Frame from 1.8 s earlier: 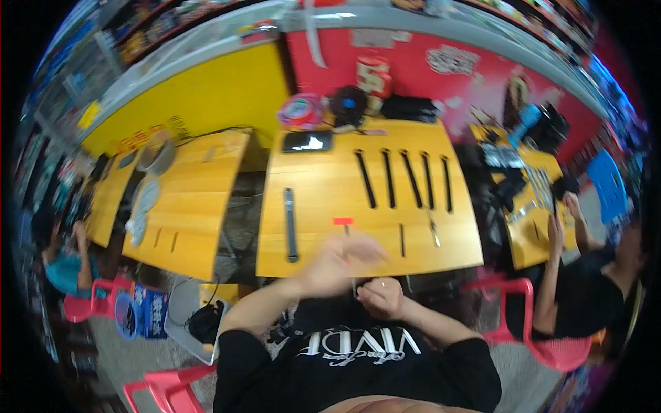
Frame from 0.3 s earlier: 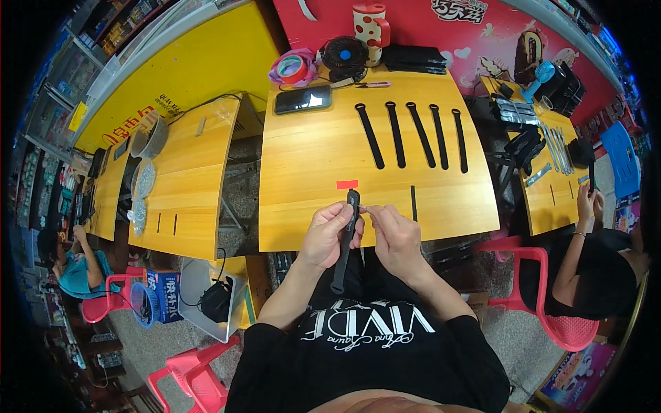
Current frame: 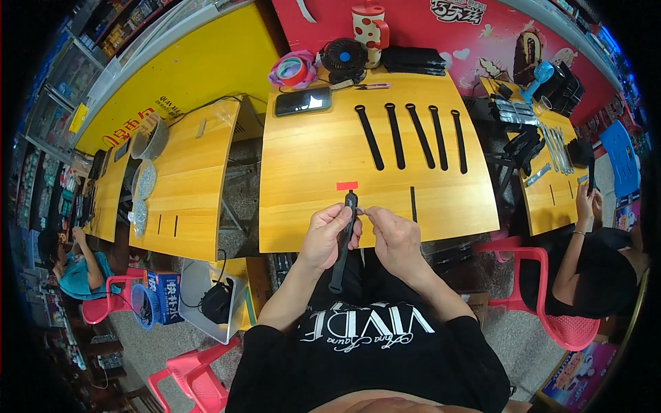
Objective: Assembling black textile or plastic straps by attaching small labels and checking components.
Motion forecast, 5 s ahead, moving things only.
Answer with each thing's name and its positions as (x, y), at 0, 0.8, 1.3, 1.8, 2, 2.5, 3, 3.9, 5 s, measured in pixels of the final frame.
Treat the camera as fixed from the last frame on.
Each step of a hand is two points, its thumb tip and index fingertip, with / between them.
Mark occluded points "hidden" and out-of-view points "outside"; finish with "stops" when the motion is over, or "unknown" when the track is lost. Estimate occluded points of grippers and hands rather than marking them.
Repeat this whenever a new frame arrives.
stack of black straps: (344, 242) (354, 220) (359, 234) (316, 247) (316, 239) (340, 244) (342, 245) (340, 254) (342, 248)
left hand: (347, 207)/(361, 212) (352, 222)/(355, 227) (358, 239)/(353, 249) (320, 253)/(313, 260) (320, 211)/(336, 217) (343, 211)/(361, 213) (345, 211)/(363, 215) (358, 231)/(368, 232) (346, 213)/(362, 204)
right hand: (380, 224)/(370, 212) (376, 226)/(375, 222) (368, 236)/(375, 234) (522, 229)/(511, 241) (407, 225)/(404, 217) (368, 212)/(370, 213) (372, 213)/(374, 213) (367, 220)/(375, 220) (372, 214)/(372, 213)

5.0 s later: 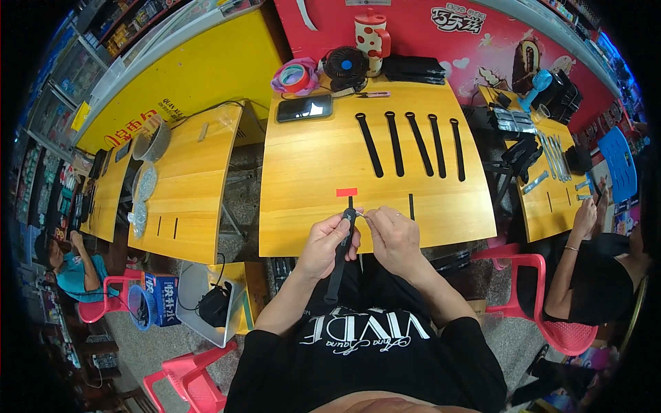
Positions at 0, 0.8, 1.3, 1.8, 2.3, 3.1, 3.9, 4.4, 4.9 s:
stack of black straps: (341, 253) (340, 254) (342, 261) (350, 264) (354, 265) (340, 252) (257, 184) hidden hidden
black strap with loop: hidden hidden hidden hidden hidden (353, 276) (354, 106) (336, 152) (342, 143)
left hand: (346, 219)/(361, 211) (346, 221)/(363, 216) (351, 223)/(364, 222) (356, 230)/(368, 234) (345, 222)/(347, 236) (324, 225)/(325, 233) (261, 183)/(256, 176) (300, 126)/(295, 114) (296, 121)/(286, 110)
right hand: (371, 220)/(371, 219) (374, 226)/(369, 219) (361, 224)/(370, 228) (362, 242)/(375, 240) (361, 244)/(373, 246) (369, 273)/(380, 268) (367, 148)/(373, 150) (346, 194)/(349, 193) (344, 179)/(350, 176)

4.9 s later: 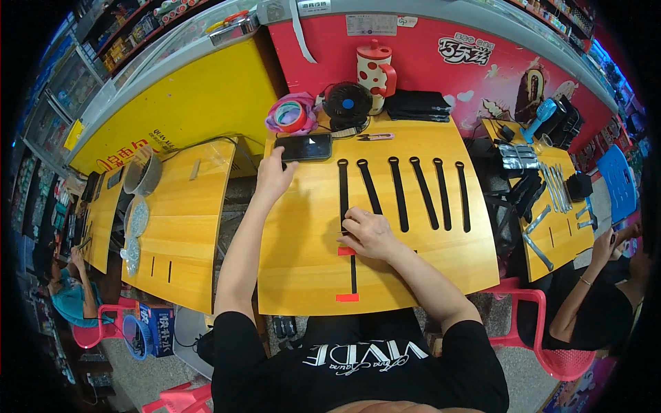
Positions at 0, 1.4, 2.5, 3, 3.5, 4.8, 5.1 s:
stack of black straps: hidden (281, 236) (334, 305) (340, 311) (340, 309) (345, 283) (348, 287)
left hand: (293, 165)/(283, 152) (352, 209)/(346, 188) (331, 291)/(351, 287) (341, 288)/(357, 286) (344, 284)/(358, 289) (347, 291)/(357, 296) (349, 298)/(356, 305)
right hand: (345, 233)/(352, 229) (388, 222)/(378, 209) (372, 298)/(365, 291) stops

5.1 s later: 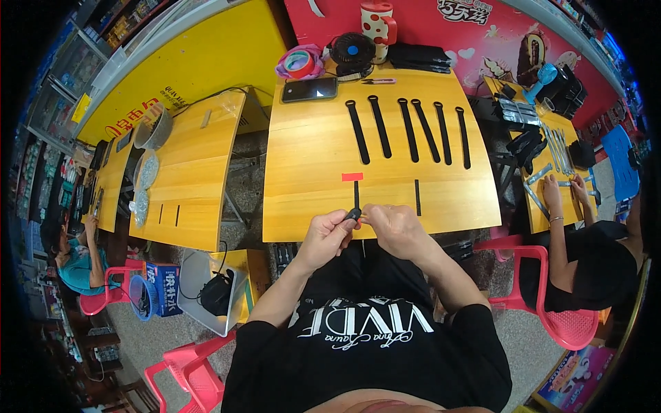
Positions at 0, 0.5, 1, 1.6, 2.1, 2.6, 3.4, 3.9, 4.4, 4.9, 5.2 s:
stack of black straps: (351, 217) (353, 226) (329, 261) (330, 239) (339, 225) (349, 217) (354, 246) (362, 246) (369, 254) (321, 219) (199, 225)
thin metal pick tool: (365, 217) hidden hidden (350, 206) (356, 207) hidden hidden hidden (383, 233) hidden hidden
black strap with loop: hidden hidden hidden hidden hidden hidden hidden hidden hidden (350, 244) (383, 298)
left hand: (352, 219)/(358, 227) (351, 232)/(343, 240) (324, 256)/(318, 259) (336, 206)/(350, 205) (341, 209)/(353, 210) (341, 221)/(348, 208) (353, 216)/(363, 199) (360, 229)/(352, 223) (362, 229)/(361, 227) (285, 196)/(293, 197) (168, 229)/(174, 225)
right hand: (371, 219)/(371, 214) (364, 231)/(360, 212) (538, 197)/(532, 178) (359, 213)/(356, 206) (364, 211)/(362, 209) (353, 219)/(366, 220) (361, 211)/(370, 214) (360, 223)/(366, 228) (365, 248)/(379, 234) (377, 263)/(395, 258) (424, 295)/(441, 286)

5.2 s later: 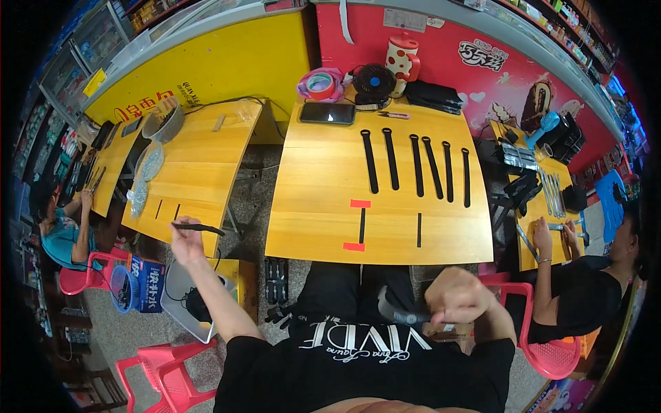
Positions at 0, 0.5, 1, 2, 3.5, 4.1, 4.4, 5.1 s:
stack of black straps: (196, 227) (248, 277) (293, 270) (344, 262) (347, 242) (343, 245) (345, 242) (348, 252)
thin metal pick tool: hidden hidden (325, 202) (364, 230) (360, 243) hidden hidden (372, 233)
black strap with loop: (401, 313) (320, 120) (332, 160) (336, 164) stops
left hand: (167, 225)/(174, 223) (223, 231)/(230, 221) (286, 237)/(299, 227) (346, 228)/(356, 230) (351, 243)/(353, 251) (342, 247)/(340, 254) (344, 241)/(340, 250) (353, 221)/(363, 220)
right hand: (427, 316)/(442, 309) (341, 137)/(345, 136) (336, 197)/(337, 194) (374, 242)/(370, 232) (367, 249)/(362, 243) (350, 246)/(354, 243) (365, 229)/(365, 242) (379, 239)/(374, 234)

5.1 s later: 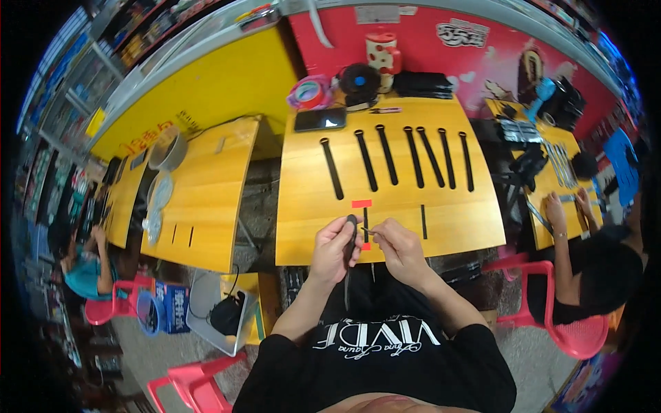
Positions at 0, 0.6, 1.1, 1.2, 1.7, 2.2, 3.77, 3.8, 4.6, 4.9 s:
stack of black straps: (348, 253) (345, 253) (357, 236) (351, 260) (341, 271) (346, 282) (357, 280) (355, 277) stops
thin metal pick tool: (369, 231) (363, 229) hidden hidden hidden hidden (366, 252) (364, 254) (367, 237) (367, 237)
left hand: (347, 223)/(358, 219) (345, 223)/(356, 223) (357, 237)/(364, 236) (356, 239)/(365, 239) (341, 242)/(349, 247) (345, 256)/(356, 243) (353, 242)/(363, 244) (352, 241)/(360, 243) (343, 237)/(361, 236) (345, 235)/(362, 235)
right hand: (377, 236)/(371, 232) (373, 238)/(370, 231) (366, 240)/(369, 238) (366, 241)/(370, 242) (351, 245)/(358, 254) (347, 249)/(337, 249) (374, 249)/(376, 247) (372, 249)/(375, 247) (373, 240)/(374, 240) (372, 242)/(374, 243)

